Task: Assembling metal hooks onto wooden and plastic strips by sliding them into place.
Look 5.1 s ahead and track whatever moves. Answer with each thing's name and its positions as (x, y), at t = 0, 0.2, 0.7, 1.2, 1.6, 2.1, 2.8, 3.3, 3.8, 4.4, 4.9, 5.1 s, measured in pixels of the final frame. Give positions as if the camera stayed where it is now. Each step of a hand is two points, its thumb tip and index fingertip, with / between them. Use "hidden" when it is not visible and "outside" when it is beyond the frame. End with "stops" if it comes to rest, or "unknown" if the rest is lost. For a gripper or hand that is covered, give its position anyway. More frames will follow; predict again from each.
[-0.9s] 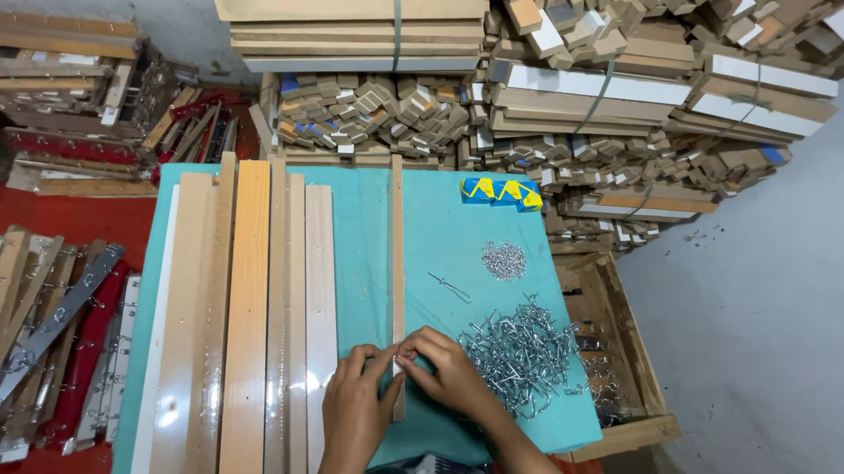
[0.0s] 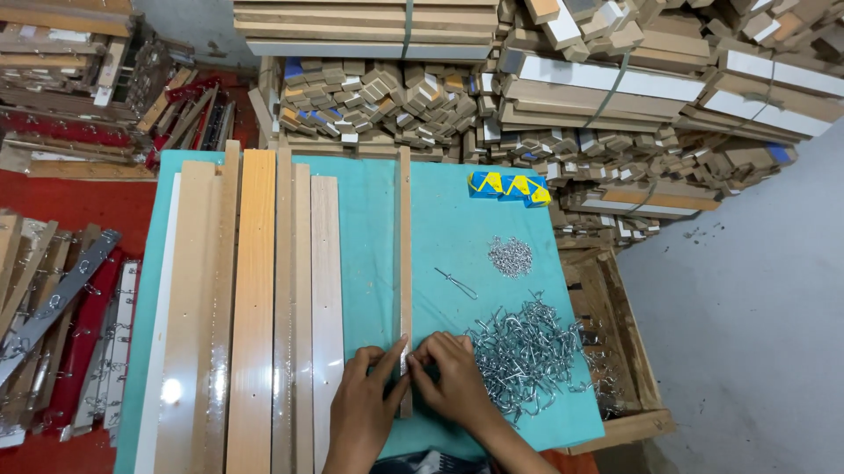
left hand: (406, 377)/(406, 338) (398, 384)/(400, 334) (408, 378)/(400, 334) (409, 380)/(399, 337) (410, 377)/(399, 334) (411, 375)/(400, 333) (411, 375)/(401, 333) (408, 374)/(388, 334) (435, 338)/(424, 284) (446, 339)/(450, 286) (410, 365)/(403, 320) (416, 379)/(404, 327)
right hand: (411, 358)/(423, 368) (410, 358)/(420, 367) (412, 372)/(414, 349) (474, 277)/(445, 329) (478, 251)/(446, 306) (461, 254)/(447, 303) (447, 266)/(442, 313) (465, 266)/(453, 323) (449, 262)/(467, 328) (458, 268)/(469, 340) (421, 364)/(406, 340) (417, 359)/(406, 348)

